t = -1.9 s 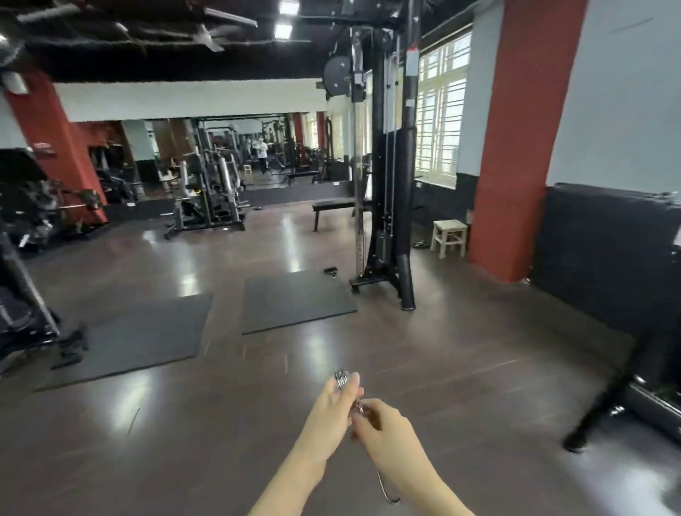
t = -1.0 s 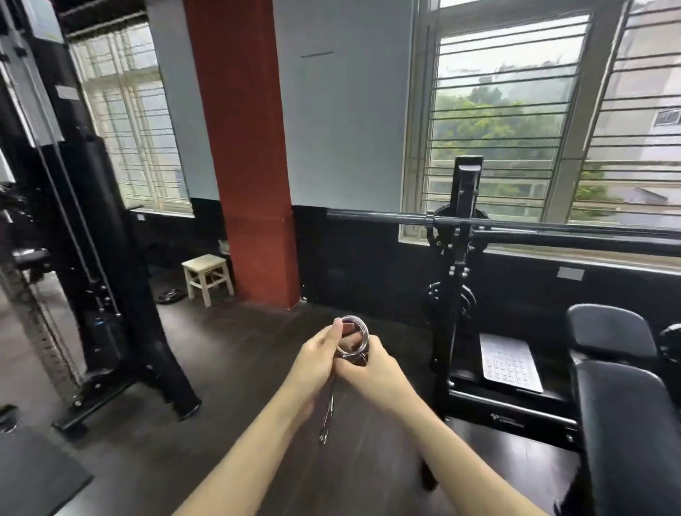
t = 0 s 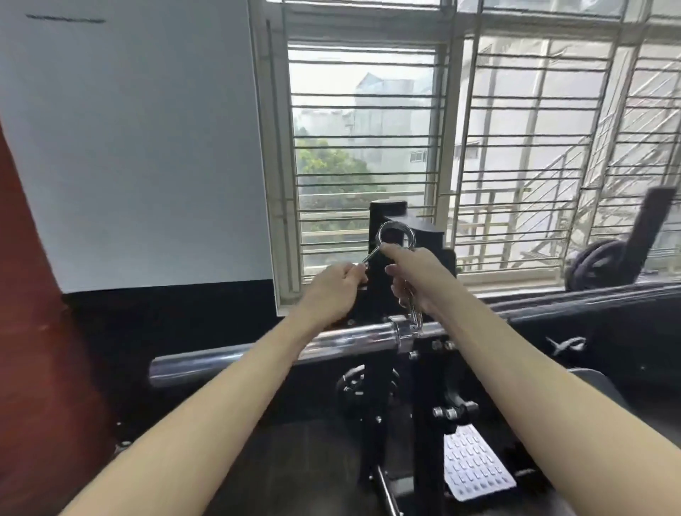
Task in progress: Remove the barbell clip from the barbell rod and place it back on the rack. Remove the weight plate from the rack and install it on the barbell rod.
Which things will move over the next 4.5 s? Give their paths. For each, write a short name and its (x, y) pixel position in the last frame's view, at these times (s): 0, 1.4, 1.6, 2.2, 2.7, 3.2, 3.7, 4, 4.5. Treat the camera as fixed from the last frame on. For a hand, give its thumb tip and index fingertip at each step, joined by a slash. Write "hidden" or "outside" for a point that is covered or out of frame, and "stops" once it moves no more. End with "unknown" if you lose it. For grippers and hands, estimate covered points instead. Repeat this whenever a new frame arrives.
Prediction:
metal spring barbell clip: (396, 253) (421, 219) stops
left hand: (361, 260)/(367, 280) (403, 205)/(404, 222) (407, 200)/(409, 222) (366, 206)/(369, 229) (268, 253)/(267, 264) (278, 272)/(279, 279) (318, 274)/(321, 283) (341, 270)/(342, 287) (356, 277)/(342, 286)
right hand: (383, 247)/(385, 261) (425, 216)/(442, 215) (429, 213)/(454, 208) (445, 204)/(461, 204) (327, 222)/(331, 222) (307, 266)/(301, 273) (341, 256)/(336, 257) (358, 255)/(352, 255) (368, 271)/(382, 270)

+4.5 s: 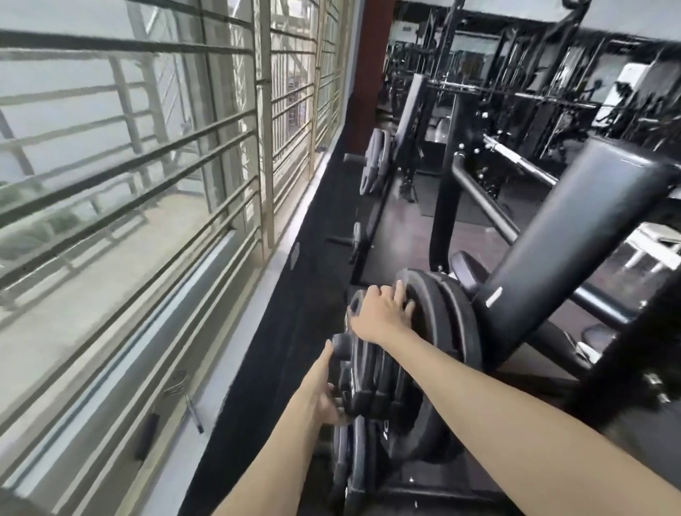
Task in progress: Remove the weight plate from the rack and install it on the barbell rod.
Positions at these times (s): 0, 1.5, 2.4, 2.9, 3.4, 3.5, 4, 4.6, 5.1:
black 2.5 kg weight plate: (361, 360) outside hidden hidden hidden outside outside outside outside
left hand: (347, 345)/(354, 393) outside unknown

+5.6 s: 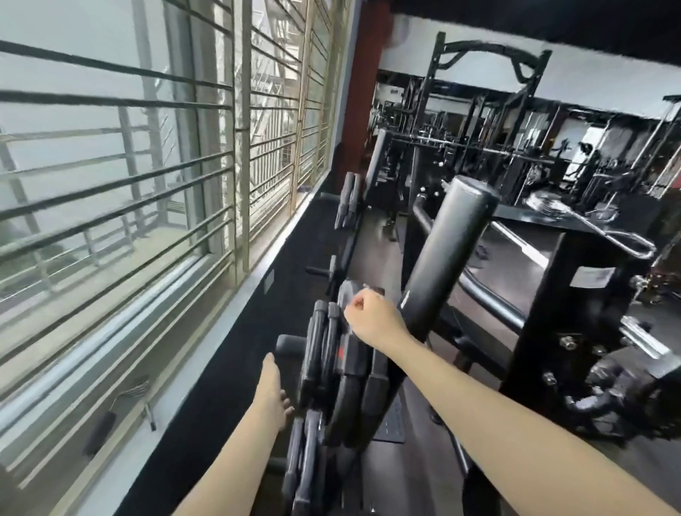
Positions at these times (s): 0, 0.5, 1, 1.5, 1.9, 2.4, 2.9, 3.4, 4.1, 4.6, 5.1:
black 2.5 kg weight plate: (313, 351) (314, 362) (262, 343) (314, 287) (672, 412) outside outside outside outside outside outside
left hand: (272, 350)/(281, 380) (283, 338)/(306, 384) (263, 330)/(256, 366) (264, 250)/(271, 277) (575, 312)/(543, 356) outside outside unknown
right hand: (354, 305)/(350, 315) (305, 315)/(323, 306) (277, 308)/(286, 296) (359, 244)/(361, 249) outside unknown

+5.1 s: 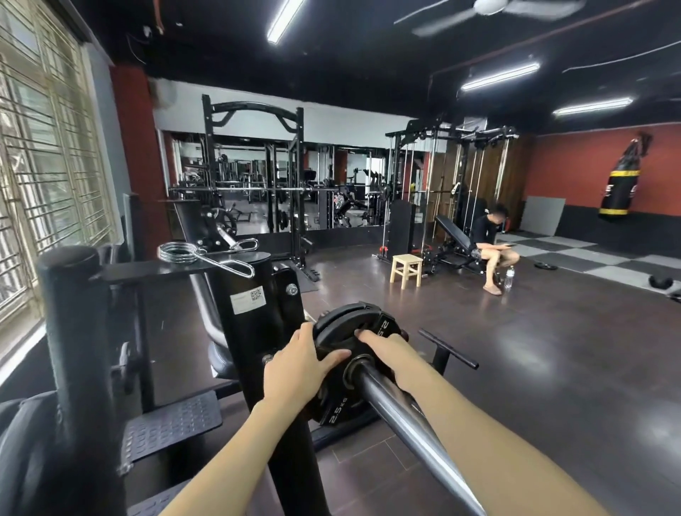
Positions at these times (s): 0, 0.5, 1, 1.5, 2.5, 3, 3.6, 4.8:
left hand: (349, 346)/(319, 332) (339, 354)/(318, 319) (227, 409)/(240, 411) outside outside outside outside outside
right hand: (351, 325)/(373, 343) (354, 330)/(407, 333) (344, 372)/(354, 355) (50, 445)/(54, 436) outside outside (3, 397)/(42, 381) outside

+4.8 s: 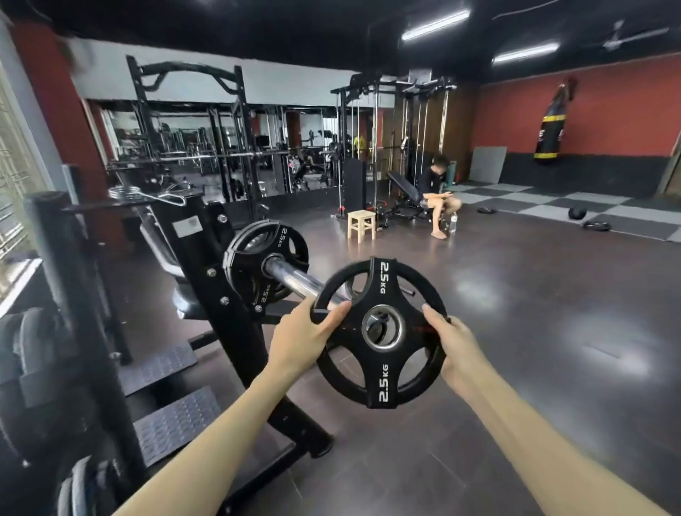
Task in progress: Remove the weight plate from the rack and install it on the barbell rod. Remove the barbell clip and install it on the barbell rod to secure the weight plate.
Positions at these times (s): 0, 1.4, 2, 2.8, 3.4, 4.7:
black 2.5 kg weight plate: (381, 329) (346, 318) (333, 310) (278, 272) stops
left hand: (348, 301)/(337, 316) (328, 306)/(310, 297) (317, 306)/(294, 282) (256, 259)/(214, 242) (252, 248)/(222, 230) (126, 181)/(117, 196)
right hand: (419, 307)/(419, 317) (374, 290)/(376, 307) (329, 279)/(342, 296) (275, 246)/(290, 254) (304, 244)/(309, 237) (176, 200)/(180, 200)

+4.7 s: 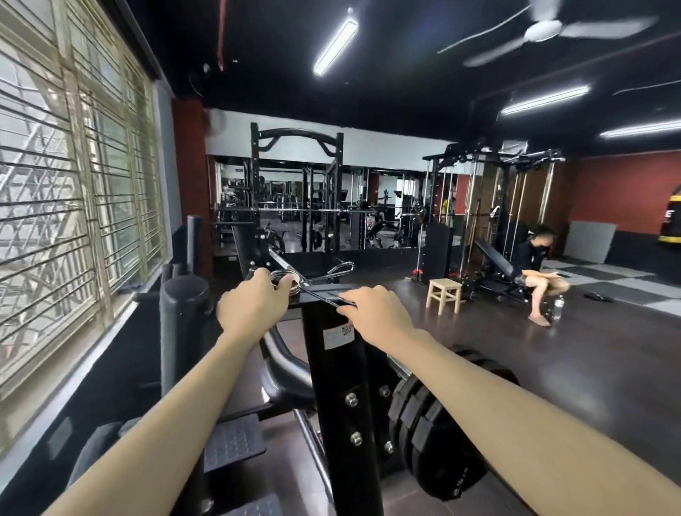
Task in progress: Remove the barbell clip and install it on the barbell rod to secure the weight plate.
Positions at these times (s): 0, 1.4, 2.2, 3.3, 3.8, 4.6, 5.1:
metal spring barbell clip: (300, 283) outside outside outside outside (588, 513) (502, 439)
left hand: (287, 273)/(268, 290) outside outside outside outside (594, 493)/outside (510, 421)/(511, 456)
right hand: (340, 304)/(340, 300) outside outside outside outside (606, 470)/(617, 510) (530, 406)/(518, 427)

